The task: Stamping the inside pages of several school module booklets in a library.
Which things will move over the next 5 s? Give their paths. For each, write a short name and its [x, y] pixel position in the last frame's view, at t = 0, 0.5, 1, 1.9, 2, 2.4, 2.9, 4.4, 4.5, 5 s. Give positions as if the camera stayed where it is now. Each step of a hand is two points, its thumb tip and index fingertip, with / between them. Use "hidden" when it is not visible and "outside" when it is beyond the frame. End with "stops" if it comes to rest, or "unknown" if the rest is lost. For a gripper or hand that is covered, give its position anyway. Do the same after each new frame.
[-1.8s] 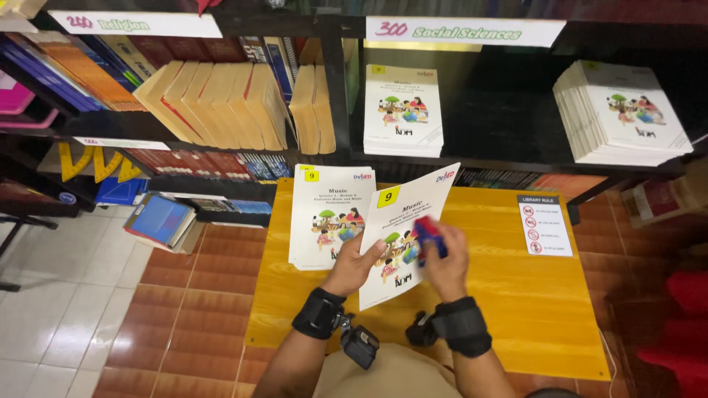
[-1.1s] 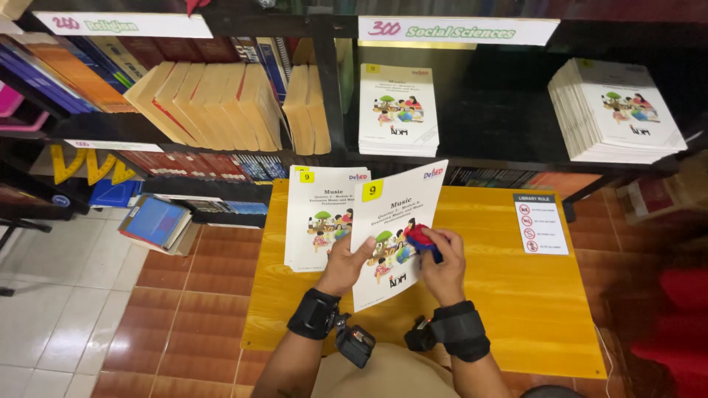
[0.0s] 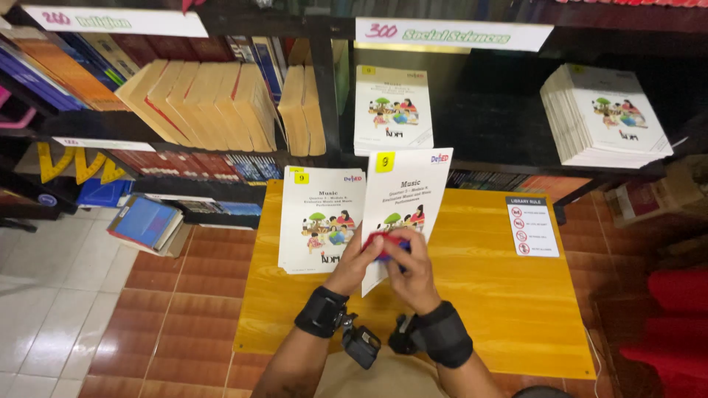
white Music module booklet: [400, 216] [391, 213] [395, 221] [399, 221] [400, 217] [398, 213] [393, 201] stops
red and blue cloth: [388, 245] [391, 248] [421, 234] [421, 235] [401, 245] [395, 248] [380, 266] [423, 236] [403, 244] [384, 256]
left hand: [379, 239]/[381, 213] [378, 250]/[383, 228] [379, 255]/[384, 239] [383, 256]/[388, 241] [385, 253]/[390, 236] [378, 247]/[388, 227] [373, 237]/[382, 220] [366, 243]/[371, 225] [367, 242]/[373, 226] [370, 236]/[378, 223]
right hand: [393, 258]/[383, 241] [399, 258]/[385, 240] [424, 242]/[426, 221] [424, 243]/[424, 222] [410, 257]/[398, 236] [402, 259]/[385, 241] [395, 275]/[369, 264] [426, 243]/[422, 223] [412, 252]/[401, 233] [401, 265]/[378, 251]

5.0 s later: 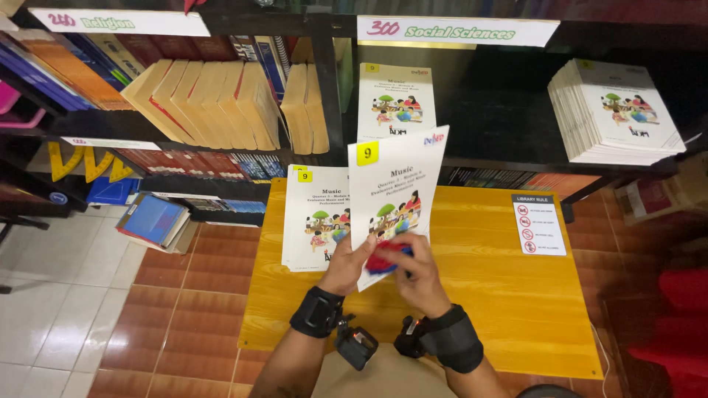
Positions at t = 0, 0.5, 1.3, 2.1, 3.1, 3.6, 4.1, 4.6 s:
white Music module booklet: [394, 205] [397, 204] [403, 206] [408, 220] [403, 219] [411, 225] [419, 231] [412, 238]
red and blue cloth: [387, 258] [404, 246] [404, 242] [430, 234] [387, 250] [402, 250] [410, 246] [436, 235]
left hand: [373, 237]/[381, 224] [374, 239]/[381, 225] [383, 241]/[391, 225] [393, 258]/[397, 240] [394, 264]/[393, 236] [388, 258]/[395, 243] [390, 263]/[394, 250] [385, 265]/[391, 253]
right hand: [404, 267]/[381, 252] [416, 258]/[399, 236] [410, 253]/[405, 231] [433, 243]/[434, 221] [394, 260]/[384, 241] [407, 257]/[402, 236] [417, 254]/[411, 232] [437, 238]/[443, 220]

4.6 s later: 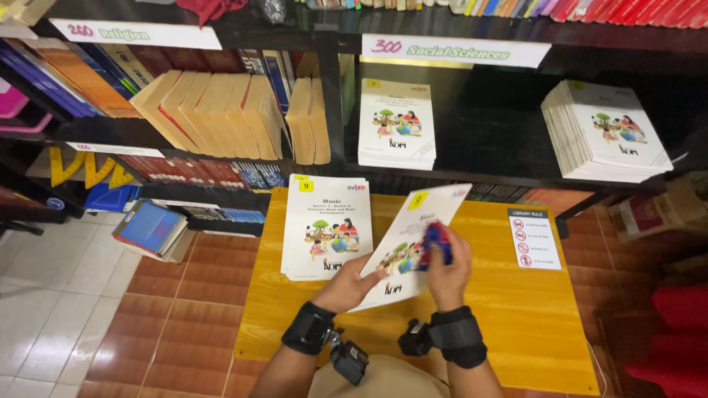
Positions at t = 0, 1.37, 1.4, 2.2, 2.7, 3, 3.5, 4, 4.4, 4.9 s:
white Music module booklet: [412, 245] [413, 248] [413, 249] [416, 229] [405, 245] [391, 251] [401, 264] [403, 261] [396, 265] [386, 268]
red and blue cloth: [435, 243] [442, 246] [442, 247] [447, 251] [476, 253] [463, 256] [462, 251] [426, 238] [411, 246] [405, 250]
left hand: [386, 272]/[391, 261] [391, 281]/[401, 268] [391, 281]/[400, 269] [408, 271]/[403, 224] [349, 253]/[351, 227] [355, 256]/[363, 245] [379, 272]/[387, 256] [391, 280]/[402, 253] [384, 280]/[395, 256] [373, 283]/[380, 247]
right hand: [436, 246]/[442, 228] [440, 249]/[449, 232] [442, 248]/[451, 231] [427, 255]/[439, 236] [455, 256]/[462, 240] [442, 257]/[452, 243] [455, 246]/[469, 229] [424, 244]/[425, 223] [409, 255]/[407, 232] [404, 258]/[404, 237]

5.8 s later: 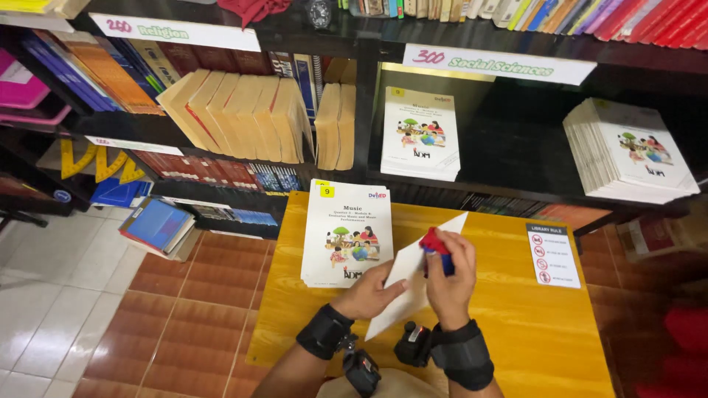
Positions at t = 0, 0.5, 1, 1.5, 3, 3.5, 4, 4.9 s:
white Music module booklet: [412, 276] [427, 281] [477, 289] [473, 301] [471, 317] [441, 301] [425, 293] [426, 274]
red and blue cloth: [437, 249] [439, 261] [476, 280] [496, 283] [516, 277] [485, 269] [466, 261] [435, 264]
left hand: [407, 284]/[416, 262] [426, 284]/[431, 269] [460, 294]/[476, 273] [468, 302]/[473, 287] [456, 316]/[464, 292] [422, 302]/[430, 284] [410, 290]/[416, 270] [422, 281]/[428, 251]
right hand: [433, 253]/[437, 233] [439, 267]/[439, 247] [475, 290]/[472, 270] [496, 288]/[497, 272] [512, 278]/[522, 263] [483, 272]/[489, 259] [463, 263]/[470, 247] [435, 272]/[434, 252]

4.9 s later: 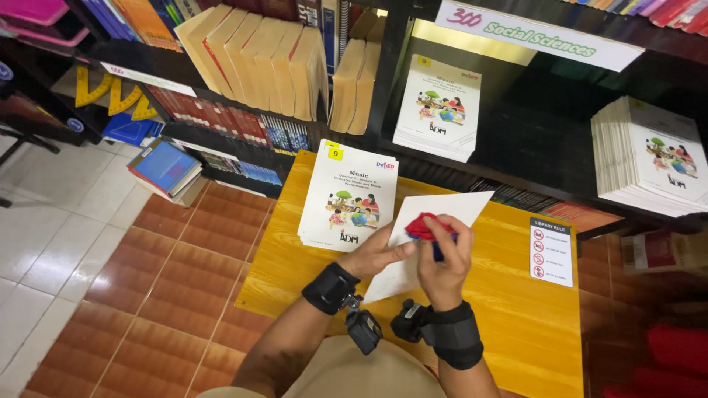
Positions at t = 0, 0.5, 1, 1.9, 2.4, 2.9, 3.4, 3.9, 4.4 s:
white Music module booklet: [418, 241] [424, 246] [419, 246] [424, 232] [429, 232] [430, 230] [426, 233] [425, 233] [422, 228]
red and blue cloth: [428, 231] [437, 236] [432, 241] [407, 252] [411, 243] [421, 239] [429, 244] [431, 245] [418, 247]
left hand: [412, 247]/[423, 219] [415, 232]/[424, 221] [409, 233]/[417, 225] [402, 221]/[406, 202] [413, 246]/[422, 230] [416, 239]/[422, 225] [411, 243]/[417, 227] [408, 246]/[414, 230] [405, 239]/[410, 217]
right hand: [427, 239]/[428, 219] [435, 243]/[437, 225] [430, 248]/[435, 231] [403, 256]/[402, 241] [414, 247]/[412, 232] [421, 245]/[423, 228] [428, 249]/[432, 232] [430, 252]/[434, 237] [416, 256]/[418, 240]

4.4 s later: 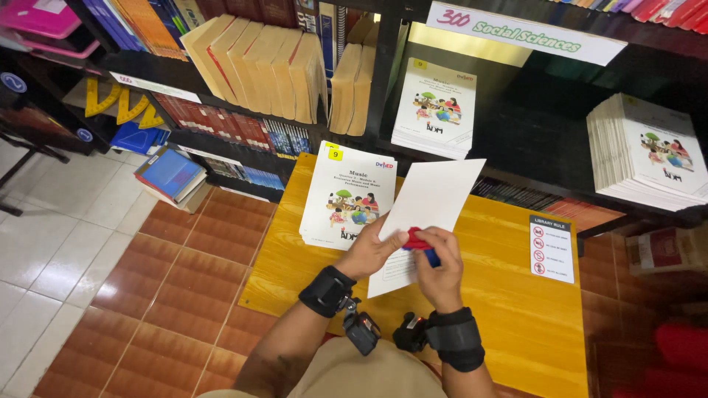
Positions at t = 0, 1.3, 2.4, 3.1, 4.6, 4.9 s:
white Music module booklet: [424, 223] [433, 215] [435, 197] [430, 185] [490, 250] [505, 258]
red and blue cloth: [420, 243] [426, 238] [428, 232] [411, 252] [492, 273] [503, 286]
left hand: [406, 234]/[412, 213] [409, 231]/[418, 222] [402, 220]/[412, 209] [401, 211]/[408, 199] [467, 286]/[484, 246] [483, 297]/[492, 253]
right hand: [418, 252]/[420, 235] [427, 243]/[429, 229] [429, 240]/[432, 223] [416, 263]/[402, 250] [502, 260]/[501, 250] [516, 274]/[510, 255]

